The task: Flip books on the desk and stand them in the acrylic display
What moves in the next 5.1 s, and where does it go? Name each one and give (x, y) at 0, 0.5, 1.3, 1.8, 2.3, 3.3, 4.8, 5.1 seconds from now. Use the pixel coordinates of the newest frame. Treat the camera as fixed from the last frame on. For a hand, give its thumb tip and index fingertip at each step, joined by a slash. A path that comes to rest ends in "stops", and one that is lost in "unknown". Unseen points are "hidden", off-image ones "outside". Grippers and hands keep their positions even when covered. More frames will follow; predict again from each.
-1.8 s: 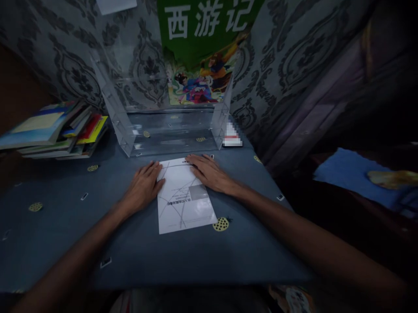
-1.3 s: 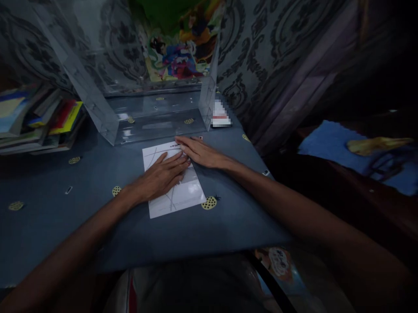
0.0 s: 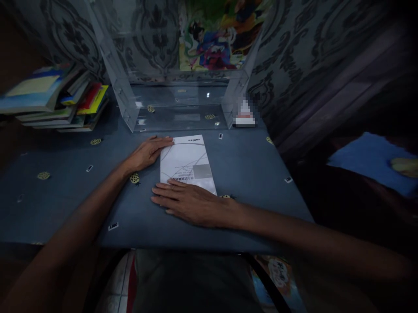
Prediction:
white booklet with grey line pattern: (186, 169) (187, 167) (208, 172) (217, 178) (236, 100) outside outside outside
left hand: (163, 148)/(175, 144) (167, 149)/(174, 143) (194, 162)/(189, 155) (211, 152)/(197, 159) (196, 100)/(185, 120) outside/(180, 15) (186, 0)/(181, 8) outside/(177, 1)
right hand: (164, 214)/(152, 200) (194, 193)/(185, 176) (227, 164)/(231, 145) (249, 169)/(253, 147) (247, 128)/(229, 135) outside/(277, 9) outside outside

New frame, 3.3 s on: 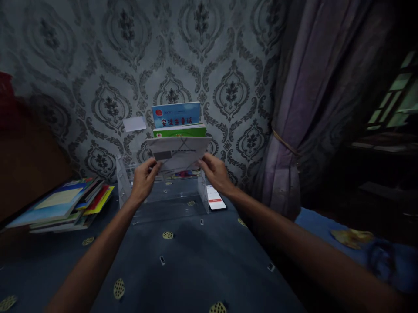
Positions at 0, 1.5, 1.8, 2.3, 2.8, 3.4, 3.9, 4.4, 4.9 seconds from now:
blue children's picture book with carp cover: (51, 204) (51, 204) (51, 204) (51, 204) (51, 204) (51, 204) (54, 201) (55, 205) (62, 237)
left hand: (161, 164)/(161, 170) (164, 159)/(162, 160) (163, 158)/(160, 158) (165, 158)/(161, 152) (164, 158)/(162, 153) (154, 176)/(150, 165) (71, 210)/(64, 200) (52, 221)/(61, 209) (44, 287)/(65, 256)
right hand: (196, 161)/(200, 167) (198, 158)/(200, 155) (199, 155)/(203, 151) (197, 158)/(198, 154) (196, 159)/(199, 156) (200, 181)/(197, 177) (182, 234)/(177, 238) (183, 237)/(177, 241) (183, 239)/(177, 243)

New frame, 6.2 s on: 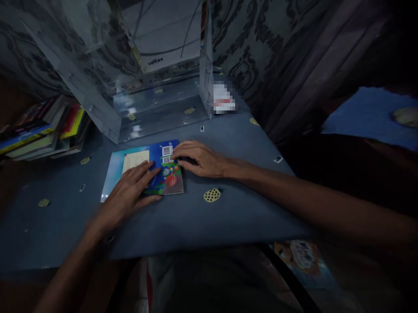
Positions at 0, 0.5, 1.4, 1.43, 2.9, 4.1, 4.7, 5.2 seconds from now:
left hand: (159, 197)/(161, 169) (154, 183)/(160, 171) (170, 191)/(174, 182) (170, 191)/(174, 182) (162, 183)/(165, 184) (172, 193)/(177, 187) stops
right hand: (178, 162)/(169, 162) (176, 174)/(167, 172) (173, 172)/(168, 171) (174, 172)/(168, 170) (172, 178)/(172, 181) (185, 188)/(176, 191) stops

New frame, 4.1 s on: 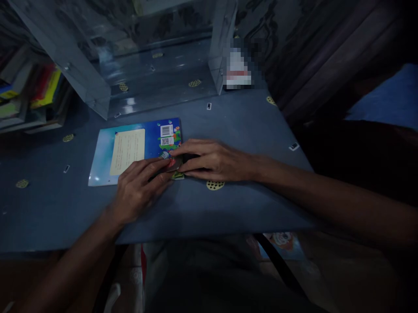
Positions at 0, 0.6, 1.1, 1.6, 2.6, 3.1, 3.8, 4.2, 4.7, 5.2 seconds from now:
left hand: (170, 179)/(176, 173) (170, 177)/(177, 171) (171, 179)/(175, 172) (164, 173)/(169, 170) (169, 181)/(181, 171) (166, 177)/(177, 173) (163, 170)/(169, 172) (168, 168)/(161, 158) (164, 179)/(173, 172) (164, 179)/(171, 173)
right hand: (185, 174)/(175, 176) (185, 172)/(176, 176) (185, 174)/(177, 177) (181, 168)/(174, 169) (171, 160)/(167, 161) (172, 159)/(167, 161) (180, 166)/(163, 155) (174, 162)/(166, 164) stops

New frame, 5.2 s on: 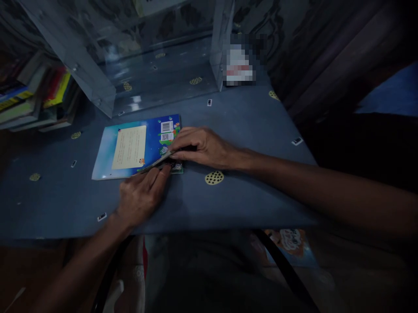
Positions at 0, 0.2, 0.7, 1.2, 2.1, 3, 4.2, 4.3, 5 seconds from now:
blue children's picture book with carp cover: (138, 147) (137, 147) (138, 148) (137, 148) (138, 150) (137, 151) (133, 154) (132, 154) (138, 151)
left hand: (163, 172)/(170, 167) (166, 170)/(169, 168) (164, 170)/(166, 168) (166, 170)/(166, 170) (164, 165)/(163, 163) (169, 174)/(175, 168) (165, 187)/(177, 174) (164, 186)/(177, 174) (106, 139)/(113, 130)
right hand: (171, 155)/(164, 157) (170, 156)/(164, 158) (172, 155)/(164, 158) (174, 162)/(164, 161) (174, 160)/(165, 161) (181, 173)/(176, 177) (187, 184)/(180, 174) (187, 183)/(178, 174) (178, 173)/(176, 175)

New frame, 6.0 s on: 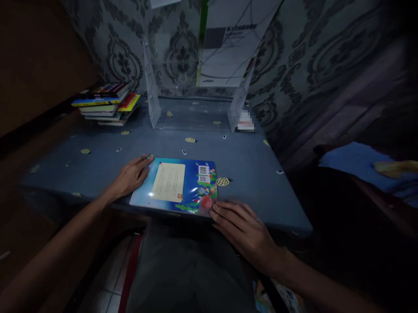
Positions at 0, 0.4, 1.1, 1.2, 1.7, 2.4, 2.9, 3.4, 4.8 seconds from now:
blue children's picture book with carp cover: (176, 185) (179, 192) (189, 166) (189, 168) (192, 168) (194, 168) (191, 169) (188, 170) (176, 167)
left hand: (149, 167)/(153, 157) (153, 230)/(162, 194) (167, 142)/(163, 144) (168, 145)/(164, 147) (196, 165)/(202, 154) (193, 165)/(197, 154) (168, 159)/(170, 150) (171, 154)/(174, 145) (181, 148)/(186, 143)
right hand: (218, 222)/(206, 213) (228, 225)/(212, 219) (220, 141)/(216, 142) (218, 147)/(215, 146) (216, 151)/(211, 150) (212, 160)/(214, 150) (211, 160)/(215, 148) (214, 167)/(215, 153) (190, 148)/(185, 138)

